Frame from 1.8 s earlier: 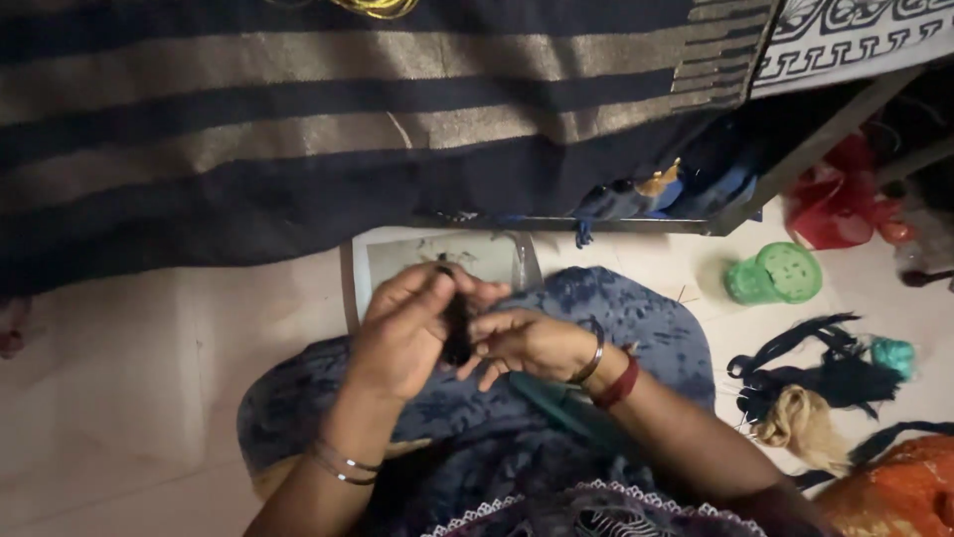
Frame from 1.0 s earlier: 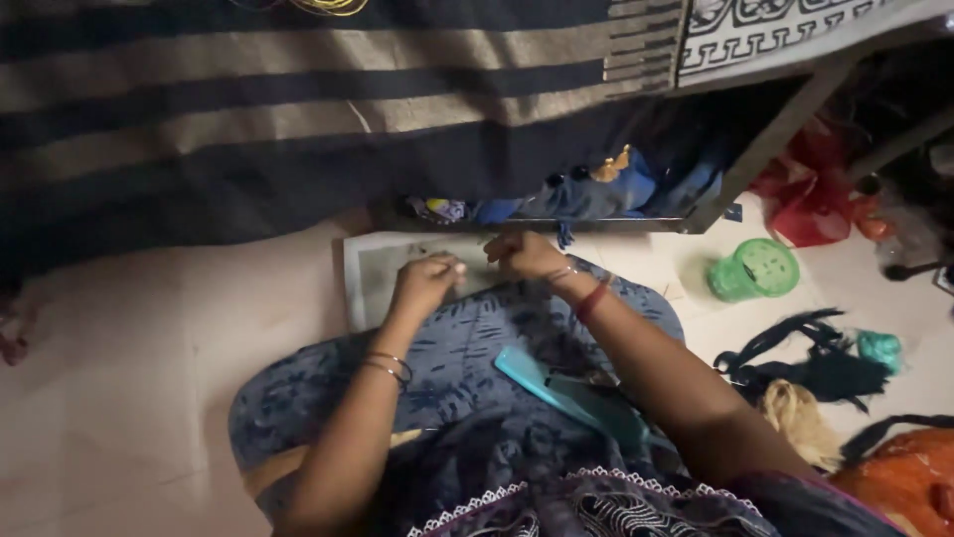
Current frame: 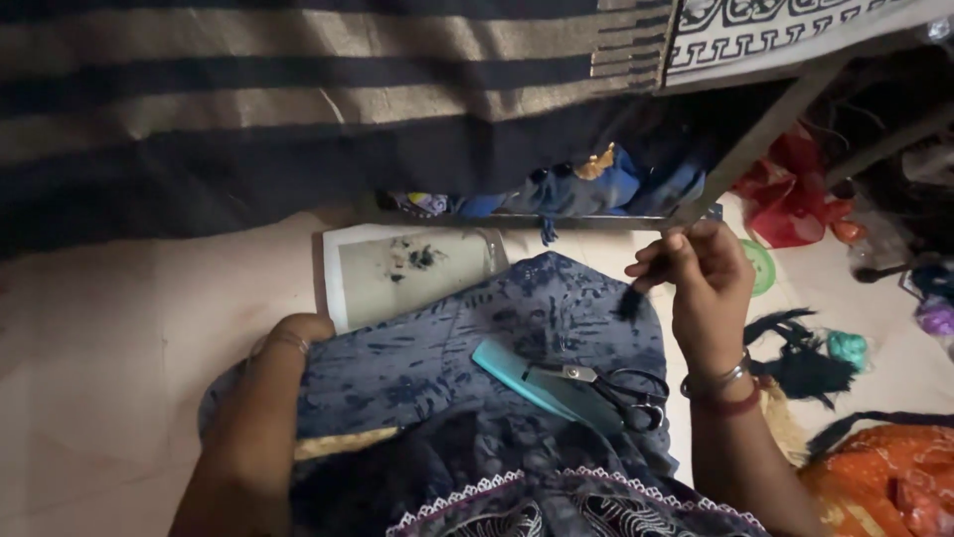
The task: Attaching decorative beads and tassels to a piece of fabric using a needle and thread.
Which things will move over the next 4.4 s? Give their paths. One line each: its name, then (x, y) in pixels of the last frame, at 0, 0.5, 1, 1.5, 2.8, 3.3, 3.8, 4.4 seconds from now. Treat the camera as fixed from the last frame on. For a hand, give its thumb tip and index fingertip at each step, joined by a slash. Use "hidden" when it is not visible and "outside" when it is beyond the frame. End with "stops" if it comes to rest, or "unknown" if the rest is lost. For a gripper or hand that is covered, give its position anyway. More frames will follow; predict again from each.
dark thread tassel bundle: (641, 288) (621, 289) (524, 272) (524, 265) (481, 267) (473, 282) (487, 258) (486, 251)
navy fabric with gold stripes: (328, 104) (328, 104) (277, 110) (276, 120) (268, 117) (264, 139) (247, 146) (256, 137)
left hand: (343, 328)/(333, 328) (317, 317)/(313, 313) (481, 178)/(492, 204) (488, 237)/(483, 254) (487, 230)/(485, 269) (477, 224)/(492, 247) (485, 220)/(509, 245) (483, 219)/(471, 274)
right hand: (675, 237)/(675, 240) (650, 241)/(652, 241) (535, 242)/(531, 235) (531, 254)/(519, 231) (503, 261)/(510, 258) (492, 236)/(491, 229) (540, 189)/(557, 191) (515, 213)/(525, 207)

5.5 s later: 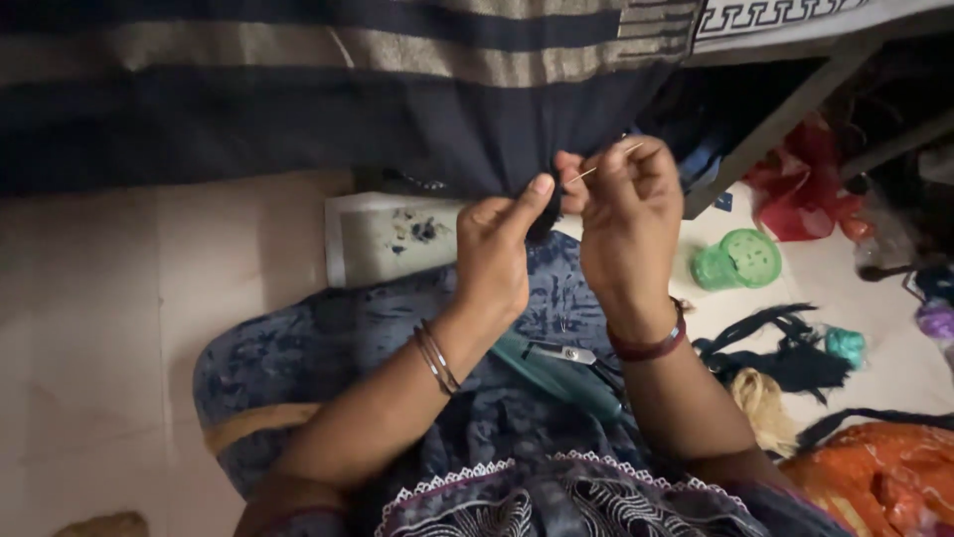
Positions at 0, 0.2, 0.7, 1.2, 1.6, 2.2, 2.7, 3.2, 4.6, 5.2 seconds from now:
dark thread tassel bundle: (546, 212) (553, 218) (573, 182) (560, 195) (609, 153) (580, 258) (545, 218) (551, 227) (547, 213) (542, 225)
thin metal hook needle: (599, 166) (608, 163) (634, 155) (626, 159) (753, 96) (606, 237) (535, 307) hidden hidden hidden
left hand: (541, 183)/(522, 236) (555, 187)/(568, 213) (558, 164)/(575, 175) (551, 176)/(577, 199) (547, 176)/(569, 199) (559, 200)/(559, 195) (536, 214)/(539, 209) (552, 168)/(546, 188) (541, 200)/(560, 208) (545, 190)/(543, 221)
right hand: (606, 161)/(613, 160) (607, 177)/(627, 179) (632, 143)/(643, 145) (644, 143)/(661, 146) (764, 75)/(780, 91) (661, 288)/(642, 296) (558, 168)/(537, 175) (567, 210)/(543, 229) (587, 204)/(550, 208) (553, 207)/(537, 214)

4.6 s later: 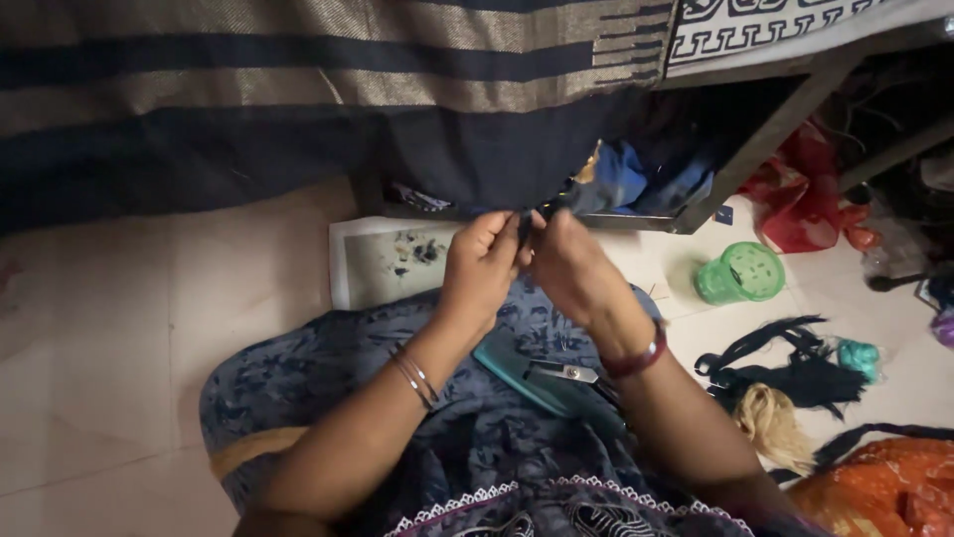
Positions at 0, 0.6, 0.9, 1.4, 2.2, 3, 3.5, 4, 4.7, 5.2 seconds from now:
dark thread tassel bundle: (526, 231) (523, 243) (536, 234) (525, 246) (540, 255) (540, 229) hidden hidden (535, 224) (527, 221)
navy fabric with gold stripes: (335, 97) (333, 105) (349, 102) (340, 103) (344, 101) (292, 100) (287, 99) (317, 115) (330, 89) (330, 96)
left hand: (520, 219)/(540, 226) (524, 209)/(525, 239) (536, 235)/(529, 230) (528, 219)/(528, 220) (539, 217)/(544, 236) (547, 212)/(541, 230) (558, 210)/(545, 231) (547, 211)/(548, 222) (528, 206)/(537, 214) (521, 204)/(529, 210)
right hand: (563, 222)/(529, 226) (532, 225)/(519, 233) (550, 194)/(530, 210) (541, 220)/(536, 199) (545, 230)/(528, 240) outside unknown

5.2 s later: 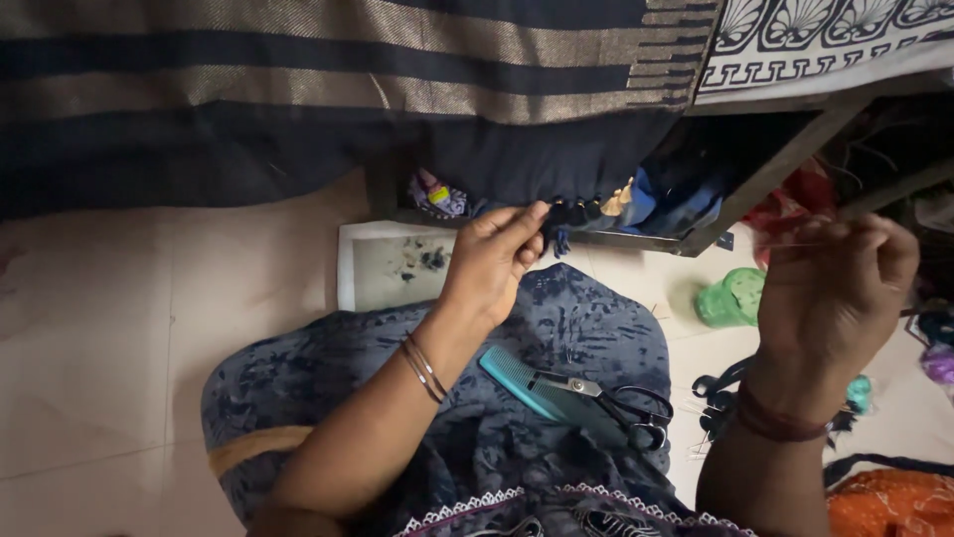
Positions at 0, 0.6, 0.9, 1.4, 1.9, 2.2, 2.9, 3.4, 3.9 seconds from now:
dark thread tassel bundle: (543, 228) (556, 238) (558, 246) (555, 244) (536, 249) (535, 232) (529, 253) (516, 260) hidden
navy fabric with gold stripes: (358, 97) (357, 96) (363, 98) (374, 115) (372, 113) (374, 106) (369, 97) (379, 97) (386, 112)
thin gold thread strand: (775, 246) (651, 236) (567, 262) (536, 290) (544, 299) hidden hidden hidden hidden
left hand: (538, 211)/(545, 218) (548, 217)/(552, 231) (553, 218)/(556, 239) (553, 219)/(556, 234) (541, 221)/(540, 234) (539, 225)/(529, 237) (547, 230)/(542, 239) (542, 229)/(545, 233) (524, 219)/(526, 210)
right hand: (871, 244)/(855, 246) (759, 226)/(749, 226) (599, 266)/(588, 259) (554, 280)/(584, 262) (602, 278)/(603, 264) (583, 284)/(582, 241) (576, 227)/(568, 216) (561, 207)/(536, 192) (534, 194)/(534, 181)

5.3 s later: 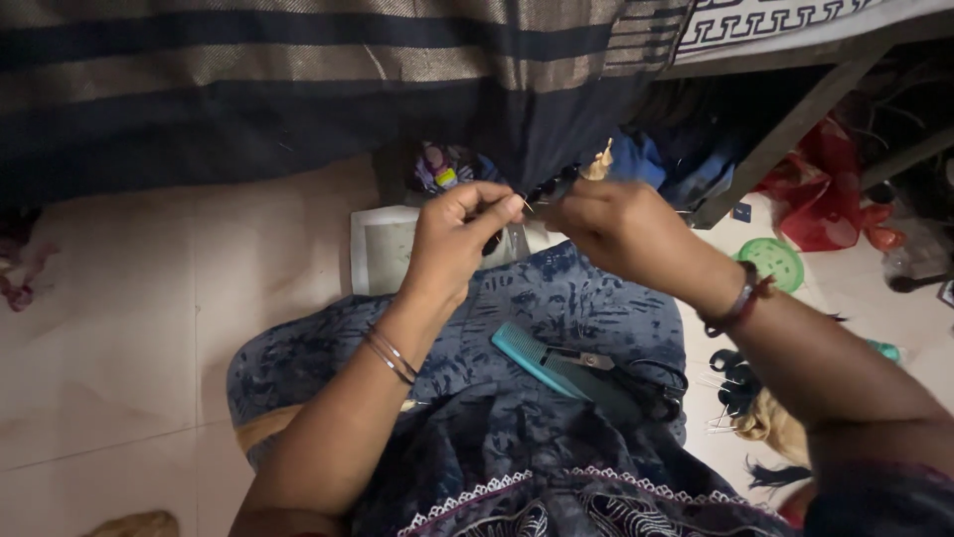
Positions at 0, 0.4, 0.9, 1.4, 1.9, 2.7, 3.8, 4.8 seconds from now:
dark thread tassel bundle: (495, 237) (486, 213) (494, 210) (498, 215) (491, 211) (493, 210) (514, 223) (530, 208)
thin gold thread strand: (529, 209) (521, 236) (524, 222) (527, 209) (532, 205) hidden (531, 198) (538, 207)
right hand: (564, 224)/(540, 212) (519, 197)/(501, 177) (531, 181)/(523, 159) (539, 202)/(543, 194) (565, 222)/(546, 209) (531, 192)/(533, 178) (545, 194)/(542, 195) (545, 215)/(549, 206)

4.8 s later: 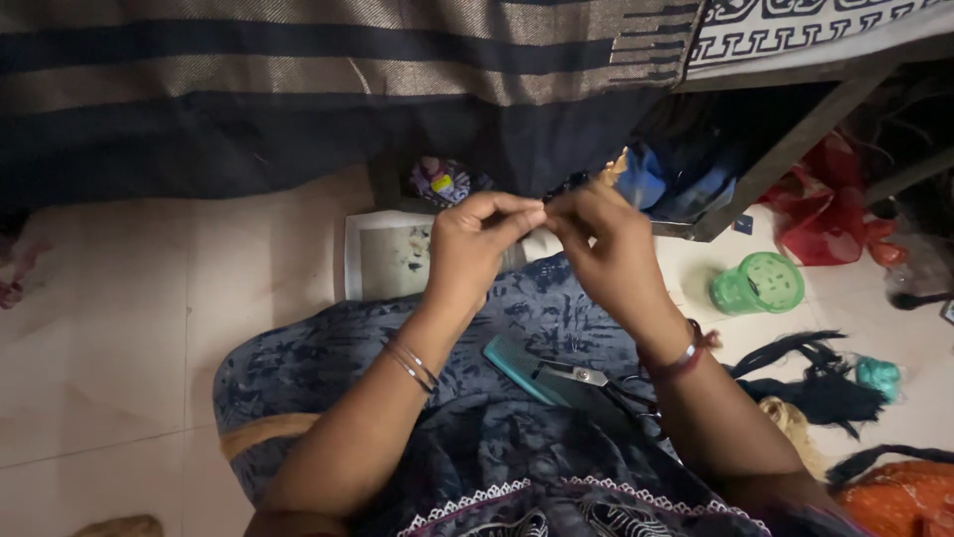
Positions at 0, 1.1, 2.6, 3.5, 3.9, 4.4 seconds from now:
dark thread tassel bundle: (537, 213) (533, 226) (533, 226) (526, 220) (530, 240) (531, 226)
left hand: (537, 216)/(536, 208) (532, 217)/(531, 219) (533, 221)/(530, 220) (534, 242)/(532, 227) (524, 217)/(550, 183) (520, 204)/(512, 205)

